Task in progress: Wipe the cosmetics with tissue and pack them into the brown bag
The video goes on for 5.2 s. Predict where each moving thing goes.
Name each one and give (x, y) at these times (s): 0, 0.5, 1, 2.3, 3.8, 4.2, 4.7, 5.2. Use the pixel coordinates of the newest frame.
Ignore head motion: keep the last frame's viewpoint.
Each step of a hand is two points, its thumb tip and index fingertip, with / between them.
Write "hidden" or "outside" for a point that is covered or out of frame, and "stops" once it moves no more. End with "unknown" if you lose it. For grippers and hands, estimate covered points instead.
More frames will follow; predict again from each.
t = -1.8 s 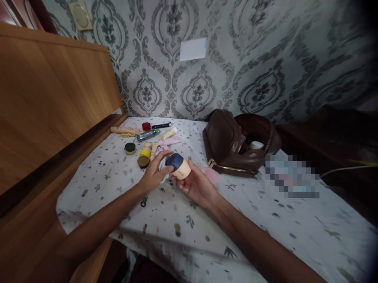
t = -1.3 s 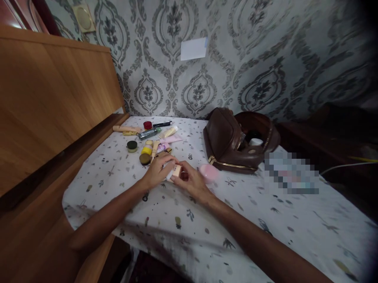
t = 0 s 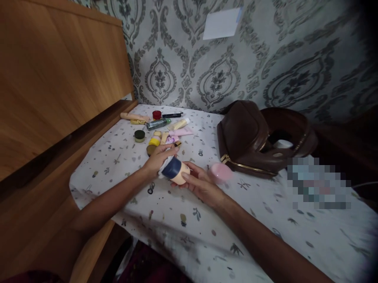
peach jar with blue lid: (176, 171) (188, 161) (185, 169) (193, 160) (191, 161) (200, 161) (267, 162) (342, 107)
white tissue: (165, 165) (176, 167) (171, 173) (177, 175) hidden (188, 153) (233, 141) (265, 134)
left hand: (182, 147)/(173, 157) (182, 144)/(189, 151) (182, 144)/(182, 157) (200, 172)/(192, 150) unknown
right hand: (181, 173)/(176, 168) (183, 168)/(182, 160) (196, 162)/(180, 173) (204, 151)/(186, 157) (193, 162)/(191, 159) (193, 166)/(191, 155) (269, 163)/(239, 160) (313, 114)/(334, 98)

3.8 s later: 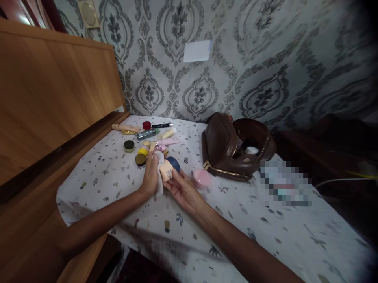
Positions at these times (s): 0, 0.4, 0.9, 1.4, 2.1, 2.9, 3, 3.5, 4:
peach jar with blue lid: (169, 168) (174, 169) (205, 169) (270, 124) (229, 120) (228, 120) (229, 120) (233, 120) (234, 119)
white tissue: hidden (167, 161) (200, 150) (233, 143) (228, 146) (228, 146) (229, 146) (222, 146) hidden
right hand: (172, 170)/(172, 166) (171, 173)/(172, 163) (223, 168)/(207, 166) (264, 127)/(278, 114) (228, 129)/(230, 123) (227, 125)/(230, 121) unknown

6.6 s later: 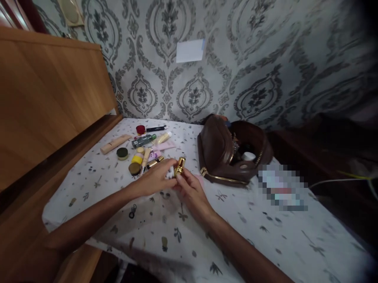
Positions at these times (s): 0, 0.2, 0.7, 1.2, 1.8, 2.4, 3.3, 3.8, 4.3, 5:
white tissue: hidden (170, 169) (172, 178) (183, 178) (171, 171) (163, 182) (167, 180) (170, 179) (165, 187) (159, 196)
shiny gold cosmetic tube: (180, 167) (180, 171) (173, 180) (174, 179) (175, 178) (176, 182) (169, 177) (178, 179) (179, 176) (181, 181)
right hand: (175, 172)/(171, 166) (178, 175)/(173, 173) (169, 189)/(168, 188) (169, 189)/(168, 183) (173, 183)/(176, 169) (178, 181)/(179, 178) (177, 185)/(177, 183) (184, 175)/(184, 183) (182, 181)/(181, 170) (177, 185)/(174, 180)

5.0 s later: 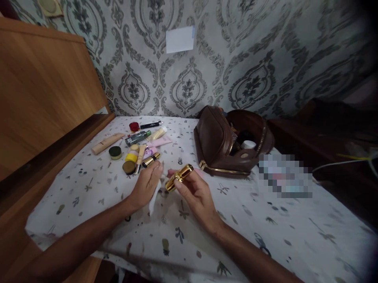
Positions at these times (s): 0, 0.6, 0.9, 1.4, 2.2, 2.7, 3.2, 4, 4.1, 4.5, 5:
white tissue: (155, 195) (144, 195) (146, 197) (145, 196) (143, 195) (141, 194) (139, 193) (137, 197) (137, 197) (139, 197) (144, 199)
shiny gold cosmetic tube: (179, 178) (173, 181) (175, 182) (175, 178) (175, 179) (175, 179) (174, 179) (166, 185) (169, 190) (163, 192) (163, 183)
left hand: (162, 162)/(159, 176) (165, 174)/(167, 166) (164, 167)/(160, 178) (166, 173)/(166, 172) (167, 176)/(168, 167) (166, 173)/(165, 168) (166, 175)/(165, 165) (165, 177)/(163, 177) (166, 177)/(161, 178) (163, 168)/(164, 174) unknown
right hand: (174, 180)/(171, 176) (168, 185)/(169, 180) (169, 184)/(170, 178) (172, 181)/(172, 175) (172, 182)/(171, 175) (171, 183)/(170, 177) (171, 183)/(169, 179) (166, 185)/(166, 193) (164, 186)/(167, 196) (162, 188)/(161, 186) (161, 190)/(161, 182)

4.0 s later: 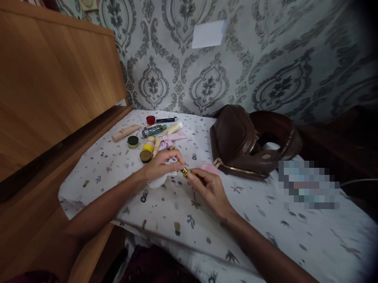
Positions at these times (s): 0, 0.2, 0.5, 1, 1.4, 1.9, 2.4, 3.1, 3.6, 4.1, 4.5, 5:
white tissue: (158, 180) (158, 180) (160, 180) (164, 183) (168, 185) (177, 183) (184, 177) (182, 167) (183, 169) (197, 162) (260, 168) (250, 180)
shiny gold cosmetic tube: (185, 173) (189, 178) (182, 179) (183, 171) (178, 186) (185, 172) (196, 165) (195, 164) (191, 165) (234, 159) (324, 126) (293, 131)
left hand: (187, 165)/(182, 166) (188, 165)/(181, 166) (186, 156)/(183, 164) unknown
right hand: (186, 173)/(184, 181) (186, 172)/(185, 184) (184, 175)/(179, 175) (182, 177)/(180, 171) (176, 185)/(172, 181) (182, 180)/(183, 171) (205, 159)/(198, 171) (199, 163)/(198, 166) (203, 159)/(202, 168) (250, 156)/(245, 154) (346, 121)/(337, 122) (298, 129)/(290, 125)

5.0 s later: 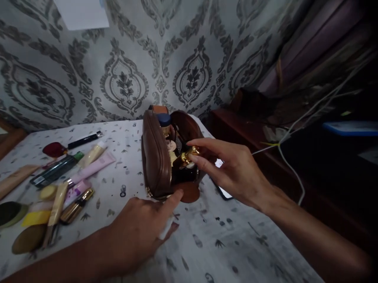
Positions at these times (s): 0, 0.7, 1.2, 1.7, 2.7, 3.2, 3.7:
white tissue: (167, 229) (166, 224) (166, 224) (166, 225) (88, 241) (85, 255) outside
shiny gold cosmetic tube: (187, 157) (184, 159) (182, 165) hidden hidden hidden hidden
left hand: (174, 220)/(181, 193) (175, 215)/(184, 191) (175, 215)/(182, 191) (175, 215)/(183, 191) (107, 236)/(114, 224) (86, 252)/(102, 231) outside/(108, 242)
right hand: (190, 156)/(185, 147) (184, 162)/(180, 163) (182, 168)/(184, 171) (182, 170)/(184, 173) (173, 163)/(175, 166) (127, 241)/(117, 215) (106, 254)/(110, 194)

